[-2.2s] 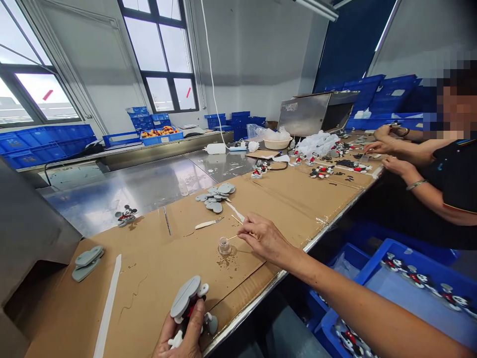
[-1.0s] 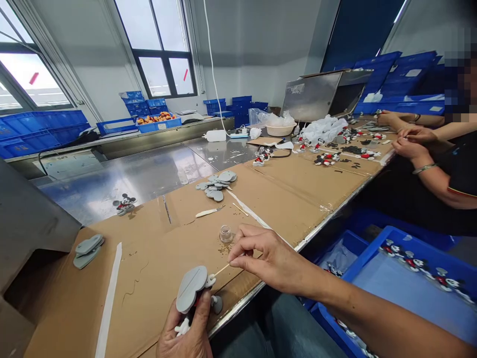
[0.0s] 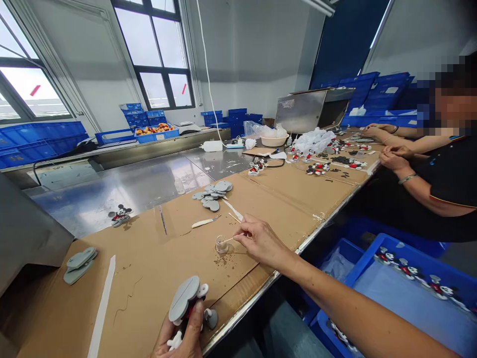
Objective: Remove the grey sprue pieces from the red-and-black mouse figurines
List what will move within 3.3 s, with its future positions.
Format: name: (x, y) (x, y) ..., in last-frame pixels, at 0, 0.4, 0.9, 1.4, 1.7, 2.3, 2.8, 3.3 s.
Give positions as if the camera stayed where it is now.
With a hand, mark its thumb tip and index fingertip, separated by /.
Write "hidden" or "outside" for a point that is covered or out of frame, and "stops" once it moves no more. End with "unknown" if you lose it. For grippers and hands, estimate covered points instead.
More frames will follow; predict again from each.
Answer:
thin wooden stick: (227, 240) (217, 278) (214, 282) (214, 280) (216, 280) (228, 236) (219, 273) (217, 281)
right hand: (238, 234)/(236, 240) (229, 266)/(231, 270) (220, 273)/(221, 280) (224, 271)/(223, 279) (227, 272)/(226, 279) (238, 234)/(236, 240) (232, 262)/(233, 268) (230, 271)/(230, 281)

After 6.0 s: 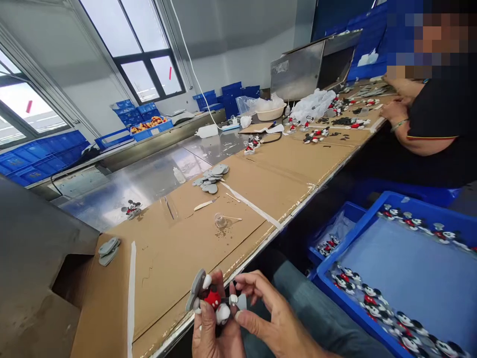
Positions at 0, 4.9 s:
red-and-black mouse figurine with grey base: (214, 299) outside
right hand: (236, 317)/(233, 284) outside

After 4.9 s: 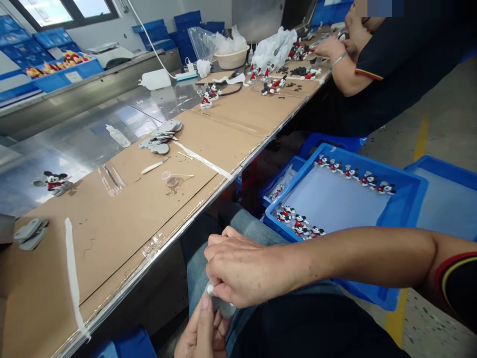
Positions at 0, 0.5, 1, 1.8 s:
red-and-black mouse figurine with grey base: (221, 301) (208, 285) (204, 270) (209, 259)
right hand: (217, 286)/(232, 289) (203, 289)/(193, 269) (210, 286)/(210, 266) (215, 272)/(211, 245)

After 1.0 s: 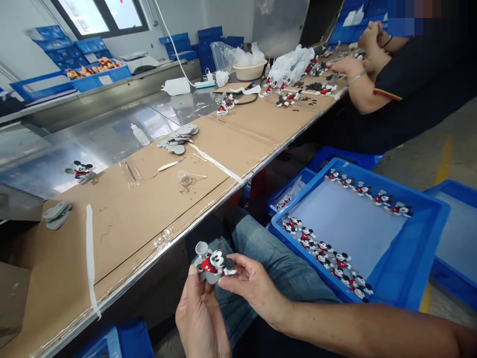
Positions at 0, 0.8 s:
red-and-black mouse figurine with grey base: (211, 266) (217, 255)
left hand: (195, 264)/(202, 259) (211, 263)/(212, 257)
right hand: (216, 280)/(216, 263) (224, 266)/(220, 242)

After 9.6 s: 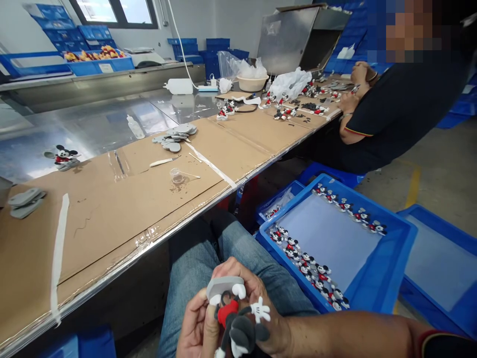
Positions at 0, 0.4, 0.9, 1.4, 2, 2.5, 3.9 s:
red-and-black mouse figurine with grey base: (231, 314) (222, 281) (227, 311) (224, 288) (222, 263) (217, 255) (210, 269)
left hand: (214, 297)/(209, 286) (210, 288)/(207, 281) (213, 300)/(206, 289) (206, 301)/(202, 298) (218, 276)/(219, 275) (215, 267)/(220, 268) (224, 282)/(237, 269)
right hand: (233, 312)/(225, 296) (214, 285)/(218, 276) (235, 307)/(220, 291) (214, 297)/(220, 286) (223, 274)/(221, 268) (224, 265)/(224, 268) (235, 280)/(230, 276)

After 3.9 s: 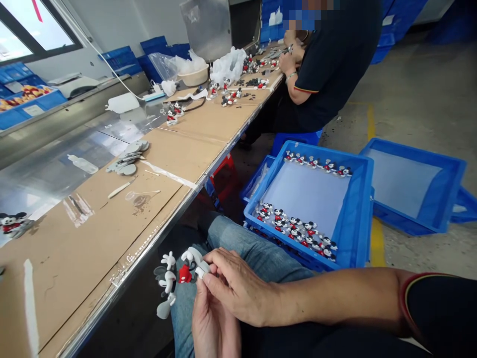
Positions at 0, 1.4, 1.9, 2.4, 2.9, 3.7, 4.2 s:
red-and-black mouse figurine with grey base: (183, 275) (186, 285) (186, 286) (185, 285) (185, 287) (186, 290) (181, 286)
left hand: (206, 280)/(207, 265) (202, 286)/(203, 276) (200, 286)/(199, 277) (193, 290)/(197, 276) (193, 292)/(196, 277) (194, 288)/(193, 277) (191, 285)/(191, 277)
right hand: (206, 276)/(201, 274) (205, 283)/(214, 282) (203, 284)/(211, 285) (201, 284)/(213, 286) (201, 285)/(206, 288) (198, 288)/(205, 288) (199, 291)/(211, 293)

